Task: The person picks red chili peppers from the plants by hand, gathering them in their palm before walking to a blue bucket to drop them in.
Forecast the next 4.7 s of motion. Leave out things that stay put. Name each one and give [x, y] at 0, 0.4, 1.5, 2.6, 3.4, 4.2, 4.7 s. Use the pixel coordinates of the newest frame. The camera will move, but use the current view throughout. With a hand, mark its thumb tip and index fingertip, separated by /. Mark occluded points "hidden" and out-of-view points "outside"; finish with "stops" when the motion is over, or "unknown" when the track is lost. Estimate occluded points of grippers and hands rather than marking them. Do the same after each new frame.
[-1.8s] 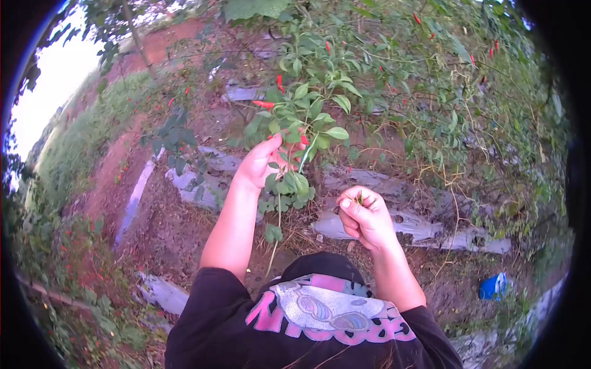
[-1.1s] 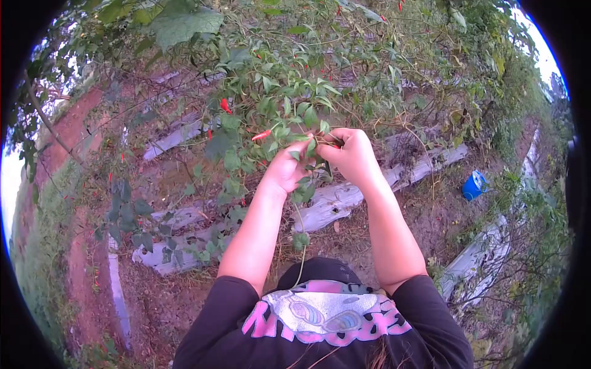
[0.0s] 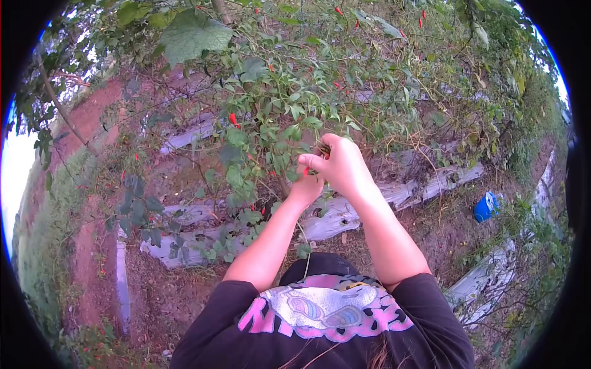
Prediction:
bunch of red chili peppers: [324, 150] [356, 151] [377, 123] [346, 179] [338, 185] [334, 181] [357, 206]
left hand: [326, 172]/[319, 165] [303, 158]/[305, 139] [321, 158]/[319, 151] [302, 168]/[307, 158] [309, 161]/[312, 159] [310, 165]/[311, 161] [305, 164]/[308, 160]
right hand: [309, 158]/[324, 153] [342, 158]/[344, 156] [366, 122]/[369, 124] [327, 180]/[329, 177] [323, 182]/[326, 177] [326, 182]/[326, 183] [350, 188]/[350, 197]

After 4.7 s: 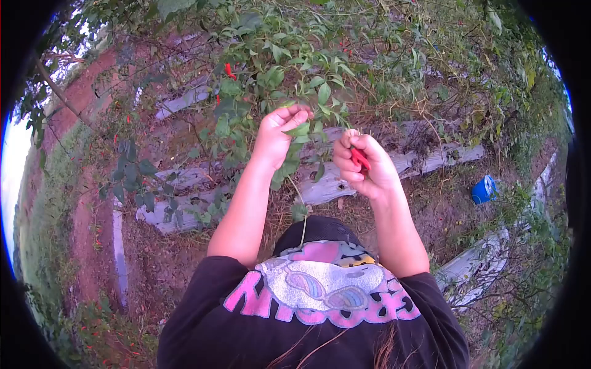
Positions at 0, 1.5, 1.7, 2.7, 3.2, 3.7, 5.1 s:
bunch of red chili peppers: [359, 159] hidden [272, 140] [294, 154] [298, 154] [308, 166] [333, 155]
left hand: [303, 113]/[306, 110] [249, 174]/[248, 172] [252, 153]/[253, 150] [283, 142]/[285, 142] [284, 139]/[283, 144] [285, 140]/[286, 144] [246, 260]/[248, 260]
right hand: [352, 138]/[352, 149] [267, 122]/[268, 121] [270, 126]/[270, 130] [292, 145]/[294, 153] [296, 149]/[294, 151] [306, 162]/[303, 163] [327, 146]/[327, 148]

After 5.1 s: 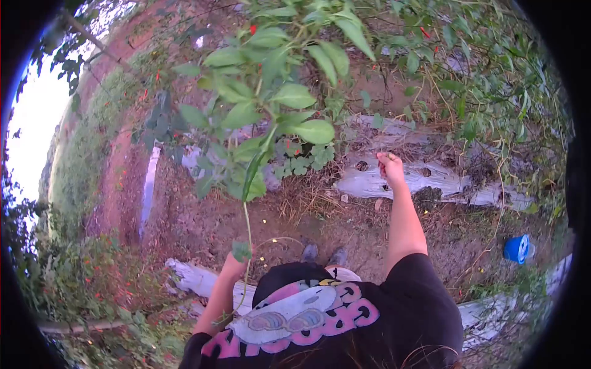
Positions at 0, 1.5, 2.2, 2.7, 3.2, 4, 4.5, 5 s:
bunch of red chili peppers: [382, 166] [250, 211] hidden hidden [278, 72] [269, 130] [138, 215] [179, 136]
left hand: [251, 250]/[254, 250] [97, 265]/[104, 255] [200, 93]/[206, 89] [262, 53]/[264, 56] [272, 60]/[275, 64] [239, 39]/[244, 40] [266, 4]/[281, 2] [265, 15]/[284, 10]
right hand: [380, 153]/[379, 156] [251, 192]/[246, 196] [259, 61]/[263, 63] [261, 63]/[264, 68] [268, 70]/[274, 71] [280, 117]/[274, 119] [137, 216]/[139, 205] [248, 30]/[258, 33]

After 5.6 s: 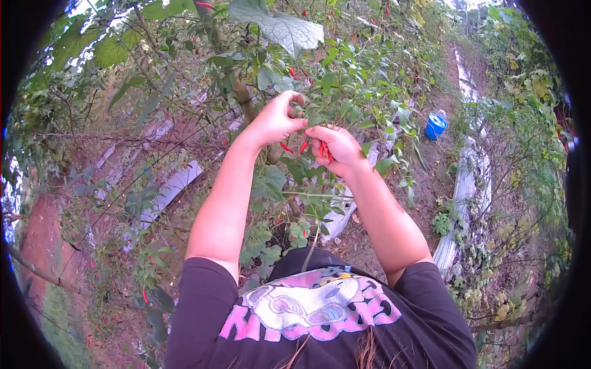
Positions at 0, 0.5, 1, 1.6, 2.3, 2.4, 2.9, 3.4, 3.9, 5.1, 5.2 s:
bunch of red chili peppers: [324, 149] [323, 149] [298, 155] [301, 161] [315, 176] [316, 178] [352, 182] [393, 193] [382, 174] [359, 152] [346, 136]
left hand: [307, 122]/[304, 105] [287, 122]/[276, 103] [273, 140]/[274, 135] [281, 148]/[282, 141] [293, 160]/[294, 154] [294, 162]/[295, 156] [276, 157]/[278, 150] [325, 171]/[327, 160] [342, 159]/[339, 154] [305, 155]/[303, 141] [297, 159]/[296, 146]
right hand: [311, 130]/[309, 134] [316, 123]/[313, 131] [285, 141]/[288, 141] [290, 151]/[292, 150] [304, 163]/[303, 164] [306, 166]/[303, 166] [360, 168]/[351, 172] [399, 168]/[395, 169] [374, 152]/[373, 154] [347, 125]/[345, 131] [327, 106]/[329, 115]

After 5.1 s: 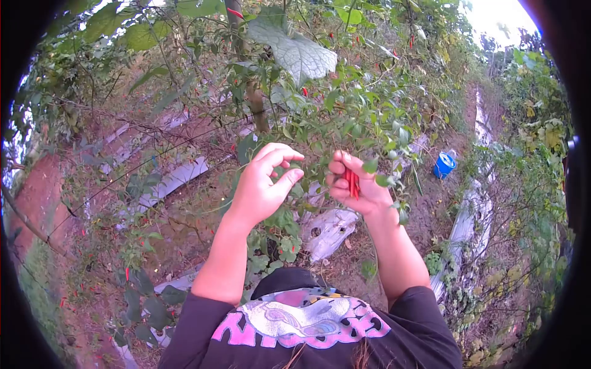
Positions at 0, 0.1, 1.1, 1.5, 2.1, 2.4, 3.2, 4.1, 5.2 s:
bunch of red chili peppers: [351, 181] [341, 164] [309, 98] [316, 92] [330, 82] [294, 187] [184, 240] [194, 236] [218, 228]
left hand: [299, 175]/[300, 162] [291, 177]/[292, 165] [233, 225]/[233, 221] [231, 238]/[232, 236] [236, 250]/[236, 247] [223, 265]/[223, 259] [141, 228]/[150, 222] [168, 233]/[162, 223] [171, 242]/[169, 231]
right hand: [345, 153]/[342, 159] [329, 133]/[329, 141] [294, 88]/[299, 93] [306, 91]/[309, 89] [328, 56]/[324, 58] [287, 154]/[278, 159] [170, 223]/[173, 228] [172, 227]/[173, 226] [209, 217]/[210, 221]

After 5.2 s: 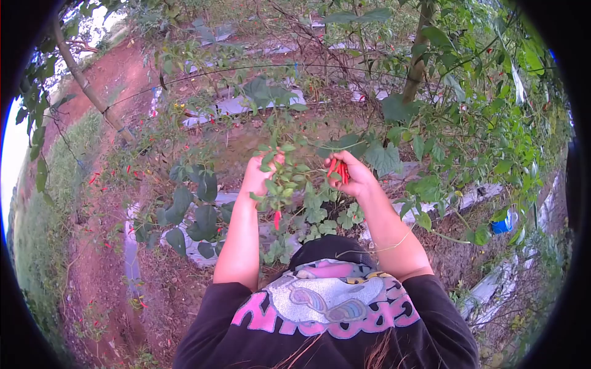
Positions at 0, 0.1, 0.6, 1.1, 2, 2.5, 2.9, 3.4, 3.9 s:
bunch of red chili peppers: [339, 171] [344, 172] [326, 216] [313, 223] [322, 218] [328, 228] [360, 217] [368, 204] [369, 207]
left hand: [278, 162]/[280, 150] [272, 158]/[272, 144] [281, 167]/[283, 160] [291, 177]/[296, 168] [301, 198]/[307, 192] [304, 221]/[301, 216] [283, 184]/[294, 184] [361, 184]/[362, 184] [369, 187]/[366, 187]
right hand: [334, 155]/[333, 159] [344, 155]/[342, 158] [317, 195]/[314, 197] [303, 204]/[306, 209] [313, 201]/[312, 207] [316, 219]/[317, 227] [359, 202]/[357, 208] [368, 190]/[368, 189] [368, 193]/[367, 194]

